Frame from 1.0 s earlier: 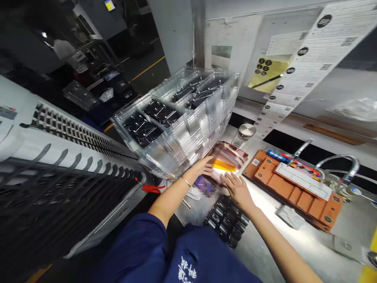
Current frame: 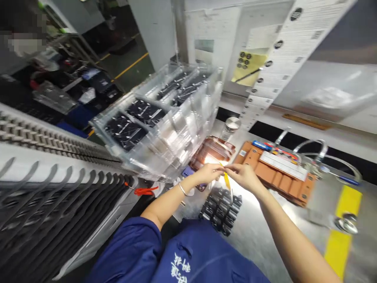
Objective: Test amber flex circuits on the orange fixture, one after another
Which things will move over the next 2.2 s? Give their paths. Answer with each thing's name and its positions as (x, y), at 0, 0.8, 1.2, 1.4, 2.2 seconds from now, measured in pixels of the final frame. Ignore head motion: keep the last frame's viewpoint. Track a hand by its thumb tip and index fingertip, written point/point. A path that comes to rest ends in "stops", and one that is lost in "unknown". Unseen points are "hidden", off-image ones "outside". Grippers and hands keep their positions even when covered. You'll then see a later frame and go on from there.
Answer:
amber flex circuit strip: (227, 180) (234, 173) (234, 166) (234, 166) (265, 233)
clear plastic cover sheet: (213, 153) (218, 152) (215, 154) (220, 153) (224, 168)
left hand: (222, 173)/(227, 175) (222, 170)/(225, 170) (214, 166)/(214, 168) (215, 166)/(216, 168) (250, 231)/(255, 234)
right hand: (226, 170)/(222, 171) (230, 149)/(230, 147) (224, 144)/(223, 145) (227, 165)/(228, 166) (260, 237)/(256, 232)

